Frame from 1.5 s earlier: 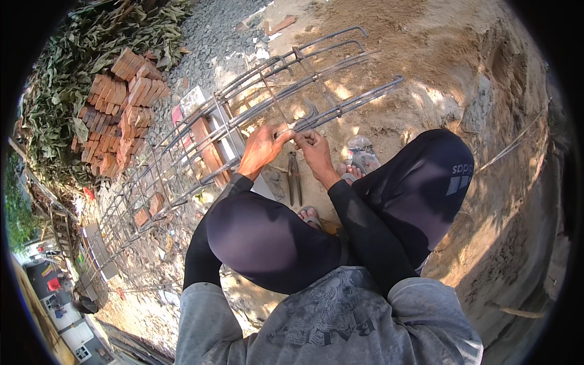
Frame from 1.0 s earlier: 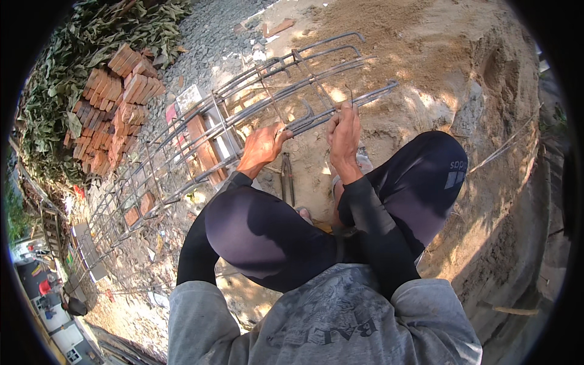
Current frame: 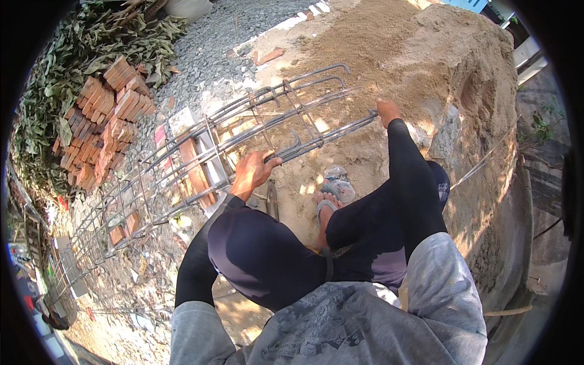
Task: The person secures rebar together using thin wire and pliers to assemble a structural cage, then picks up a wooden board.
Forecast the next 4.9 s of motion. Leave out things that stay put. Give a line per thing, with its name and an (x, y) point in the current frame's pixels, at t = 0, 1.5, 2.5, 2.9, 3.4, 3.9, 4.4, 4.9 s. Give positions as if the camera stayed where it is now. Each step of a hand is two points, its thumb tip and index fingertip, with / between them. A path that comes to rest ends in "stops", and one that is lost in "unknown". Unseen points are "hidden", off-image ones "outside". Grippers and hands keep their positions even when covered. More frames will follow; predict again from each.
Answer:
hooked steel rebar rod: (323, 139) (322, 143) (312, 142) (337, 128) (333, 131) (319, 136) stops
right hand: (375, 95)/(382, 105) (365, 91)/(371, 109) (330, 75)/(332, 74) (276, 145)/(280, 145) (279, 141)/(277, 140) (278, 164)/(278, 163) (282, 159)/(278, 154) (282, 160)/(279, 159)

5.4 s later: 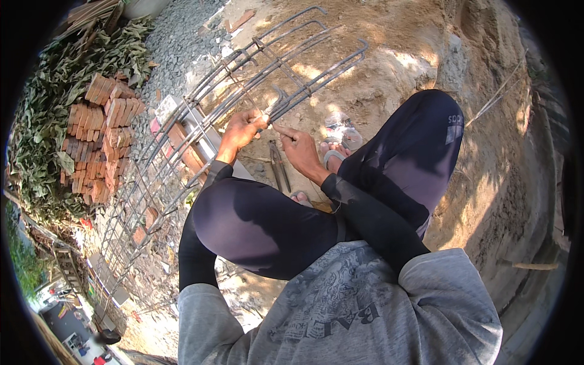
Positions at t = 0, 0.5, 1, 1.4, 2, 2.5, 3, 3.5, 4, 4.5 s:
thin tie wire: (271, 125) (261, 132) hidden hidden hidden hidden hidden hidden hidden (254, 123)
hooked steel rebar rod: (308, 88) (307, 87) (308, 90) (306, 91) (312, 87) (314, 87) (323, 77) (323, 79) (305, 90) (308, 88)
left hand: (267, 117)/(266, 118) (267, 118)/(263, 122) (273, 119)/(263, 114) (271, 122)/(260, 117) (273, 118)/(264, 121) (280, 116)/(272, 113) (274, 120)/(267, 119) (277, 117)/(269, 113) (258, 128)/(255, 122) (264, 118)/(260, 115)
right hand: (282, 136)/(277, 128) (264, 152)/(259, 143) (260, 145)/(259, 139) (262, 144)/(259, 137) (270, 136)/(265, 127) (232, 66)/(243, 71) (223, 96)/(232, 91) (250, 118)/(254, 113) (212, 133)/(226, 139) (268, 119)/(275, 122)

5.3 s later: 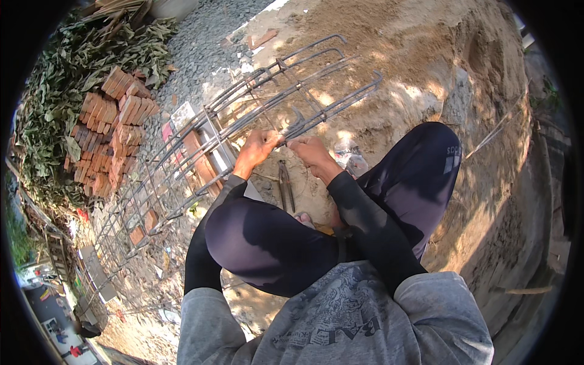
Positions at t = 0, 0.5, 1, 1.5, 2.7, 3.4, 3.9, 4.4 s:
metal pincer pliers: (285, 183) (285, 183) (281, 184) (295, 194) (308, 179) (311, 164) stops
thin tie wire: (284, 142) (287, 146) (297, 140) (297, 140) (297, 140) (287, 143) stops
hooked steel rebar rod: (324, 112) (316, 114) (321, 119) (337, 112) (324, 114) stops
right hand: (289, 143)/(289, 145) (302, 147)/(303, 147) (273, 203)/(290, 189) (285, 193)/(289, 190) (319, 206)/(314, 184) (318, 181)/(318, 166) (317, 195)/(323, 167) (313, 183)/(316, 173)

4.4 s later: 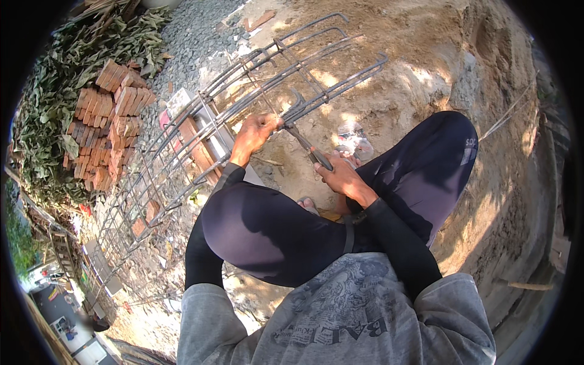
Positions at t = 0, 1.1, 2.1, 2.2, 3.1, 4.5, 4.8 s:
metal pincer pliers: (309, 149) (306, 157) (308, 150) (309, 164) (373, 36) (388, 51) (377, 36)
right hand: (315, 168)/(318, 157) (312, 165)/(302, 175) (321, 173)/(321, 151) (323, 185)/(319, 159) (372, 46)/(385, 55) (374, 49)/(382, 62) (365, 50)/(381, 62)

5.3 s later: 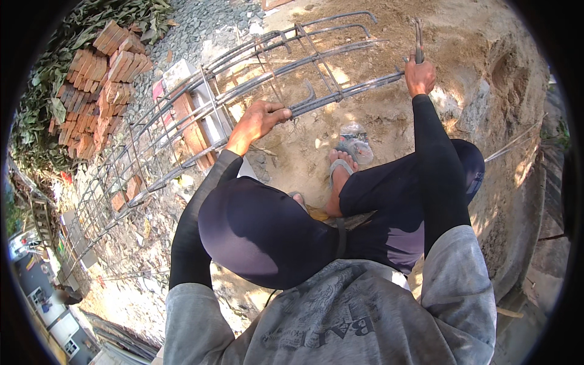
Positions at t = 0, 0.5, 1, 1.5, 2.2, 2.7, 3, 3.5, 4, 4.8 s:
metal pincer pliers: (419, 47) (324, 147) (313, 142) (309, 142) (301, 148) (306, 150) (308, 153) (305, 154) (308, 149) (303, 151)
left hand: (291, 114)/(288, 114) (289, 111)/(285, 112) (290, 111)/(286, 111) (291, 112)/(285, 110) (287, 112)/(281, 116) (287, 112)/(279, 111) (291, 110)/(280, 117) stops
right hand: (410, 49)/(417, 64) (338, 173)/(337, 142) (326, 169)/(327, 136) (312, 159)/(317, 151) (300, 173)/(304, 162) (305, 160)/(305, 160) (301, 168)/(300, 167) (304, 165)/(297, 177) (306, 174)/(315, 167) (302, 175)/(299, 169)

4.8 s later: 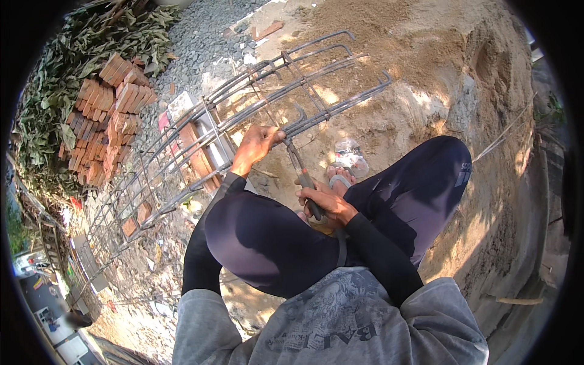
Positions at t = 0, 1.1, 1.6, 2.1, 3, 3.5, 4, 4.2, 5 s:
metal pincer pliers: (300, 169) (311, 168) (283, 183) (290, 192) (368, 111) (375, 72) (334, 123) (326, 109) (331, 110)
thin tie wire: hidden (250, 117) (264, 191) (250, 189) (196, 207) (207, 204) (225, 199) (236, 186) (262, 170)
hooked steel rebar rod: (328, 112) (313, 112) stops
left hand: (281, 133)/(274, 142) (254, 121)/(261, 129) (248, 189)/(268, 187) (242, 188)/(257, 188) (192, 216)/(200, 210) (203, 212)/(209, 206) (219, 203)/(223, 198) (236, 192)/(242, 187) (260, 182)/(269, 180)
right hand: (301, 191)/(298, 186) (312, 181)/(308, 179) (292, 191)/(294, 182) (307, 203)/(290, 183) (356, 135)/(350, 111) (362, 70)/(363, 64) (335, 94)/(349, 93) (313, 115)/(317, 113) (264, 162)/(258, 170)

